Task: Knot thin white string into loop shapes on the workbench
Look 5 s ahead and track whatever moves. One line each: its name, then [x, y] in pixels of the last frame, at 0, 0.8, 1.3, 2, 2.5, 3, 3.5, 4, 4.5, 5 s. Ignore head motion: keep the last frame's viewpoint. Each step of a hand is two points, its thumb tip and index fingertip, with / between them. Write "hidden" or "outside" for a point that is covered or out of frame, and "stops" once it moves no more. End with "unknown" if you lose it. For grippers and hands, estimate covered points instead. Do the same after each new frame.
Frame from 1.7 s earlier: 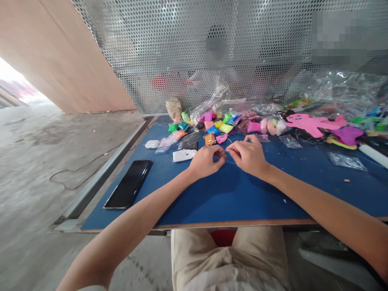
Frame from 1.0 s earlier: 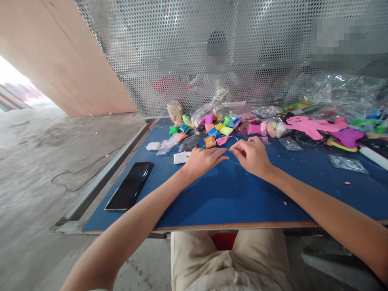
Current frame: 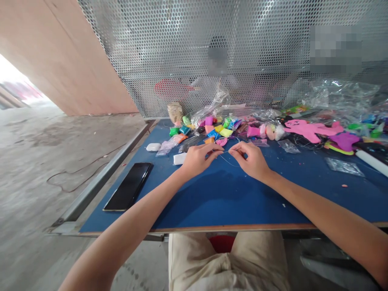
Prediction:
left hand: [221, 154]/[223, 151] [223, 153]/[223, 151] [226, 153]/[229, 152] [224, 156]/[225, 153] [222, 156]/[224, 147] [221, 160]/[225, 151] [224, 153]/[224, 146] [222, 158]/[219, 157] [221, 159]/[220, 156] [223, 162]/[221, 162]

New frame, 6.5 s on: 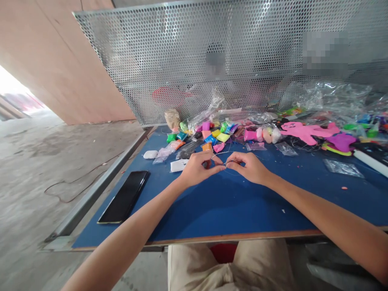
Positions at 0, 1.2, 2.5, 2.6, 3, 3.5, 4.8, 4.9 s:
thin white string: [226, 163] [227, 159] [226, 156] [225, 158] [226, 159] [227, 154] [233, 164] [233, 164]
left hand: [225, 168]/[222, 166] [226, 167]/[223, 171] [226, 160]/[222, 167] [225, 160]/[221, 167] [225, 162]/[219, 170] [221, 158]/[215, 148] [220, 163]/[228, 160] [221, 163]/[228, 160]
right hand: [226, 165]/[227, 166] [231, 165]/[228, 165] [229, 158]/[227, 159] [227, 162]/[228, 161] [227, 163]/[227, 165] [232, 152]/[232, 157] [233, 166]/[231, 173] [234, 166]/[232, 173]

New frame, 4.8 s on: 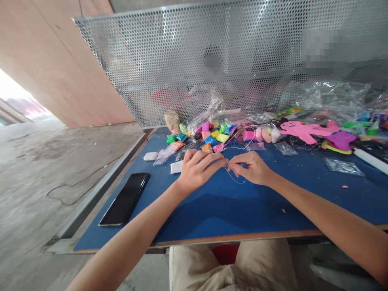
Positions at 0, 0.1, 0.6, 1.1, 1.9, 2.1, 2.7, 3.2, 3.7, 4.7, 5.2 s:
thin white string: [232, 165] [232, 165] [231, 160] [233, 159] [229, 158] [227, 157] [224, 159] [225, 161] [224, 159] [232, 155] [229, 157]
left hand: [218, 164]/[227, 161] [220, 164]/[227, 161] [224, 170]/[226, 161] [225, 170]/[224, 165] [219, 163]/[221, 163] [220, 162]/[220, 161] [219, 166]/[218, 163] [217, 162]/[217, 161] [215, 161]/[215, 164] [225, 156]/[225, 158] [223, 163]/[222, 163]
right hand: [232, 166]/[230, 174] [233, 167]/[231, 174] [232, 165]/[232, 172] [230, 166]/[232, 174] [226, 166]/[232, 173] [226, 163]/[230, 168] [224, 164]/[226, 167] [224, 162]/[227, 168] [225, 162]/[228, 166] [231, 158]/[238, 163] [229, 163]/[235, 168]

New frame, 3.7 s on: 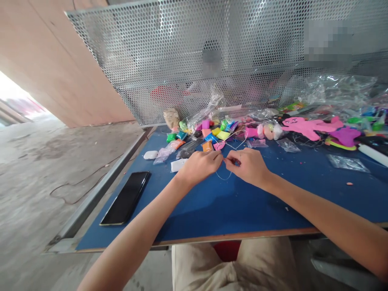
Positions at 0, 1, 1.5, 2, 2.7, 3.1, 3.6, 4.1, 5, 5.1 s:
thin white string: [226, 157] [233, 153] [230, 154] [229, 159] [234, 149] [236, 149] [234, 150] [238, 152] [236, 150] [230, 149]
left hand: [216, 159]/[216, 162] [226, 154]/[226, 156] [224, 160]/[223, 161] [225, 158]/[222, 158] [227, 158]/[222, 143] [228, 159]/[229, 156] [225, 155]/[226, 157] [225, 155]/[223, 159] [223, 152]/[223, 151] [218, 150]/[218, 150]
right hand: [226, 160]/[230, 164] [232, 156]/[240, 161] [230, 161]/[237, 166] [230, 160]/[234, 166] [234, 152]/[233, 160] [231, 156]/[228, 164] [226, 161]/[222, 164] [223, 163]/[217, 167] [225, 159]/[220, 163] [227, 163]/[221, 159]

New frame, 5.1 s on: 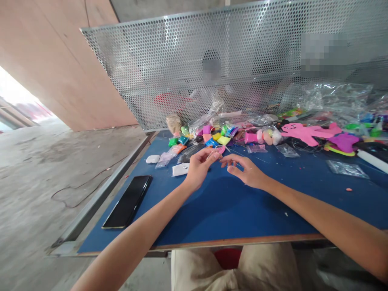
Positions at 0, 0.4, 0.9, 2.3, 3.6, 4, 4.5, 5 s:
thin white string: [230, 154] [235, 168] [236, 171] [228, 163] [227, 169] stops
left hand: [219, 155]/[218, 155] [228, 165]/[225, 162] [226, 160]/[228, 171] [230, 170]/[224, 163] [225, 162]/[214, 146] [226, 165]/[225, 160] [226, 163]/[224, 162] [224, 164]/[222, 163]
right hand: [227, 168]/[221, 164] [232, 158]/[226, 156] [231, 164]/[228, 164] [230, 165]/[227, 162] [231, 160]/[230, 163] [231, 161]/[228, 164] [231, 162]/[232, 170] [230, 162]/[235, 172]

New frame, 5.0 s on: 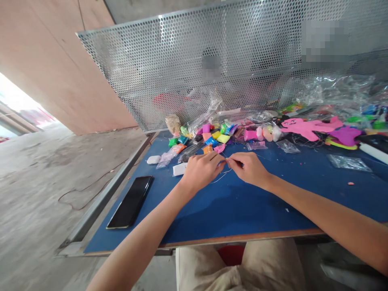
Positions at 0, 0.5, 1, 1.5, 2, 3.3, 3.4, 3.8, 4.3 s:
left hand: [223, 163]/[221, 161] [222, 162]/[219, 164] [220, 163]/[223, 160] [222, 159]/[224, 162] [224, 159]/[227, 161] [224, 160]/[226, 161] [223, 160]/[226, 159] [223, 161]/[226, 158] [213, 149]/[207, 144]
right hand: [229, 160]/[234, 170] [228, 161]/[231, 172] [228, 164]/[230, 166] [228, 164]/[231, 168] [230, 159]/[233, 170] [229, 158]/[235, 170] [229, 157]/[234, 170] [230, 158]/[235, 171] [233, 151]/[235, 162]

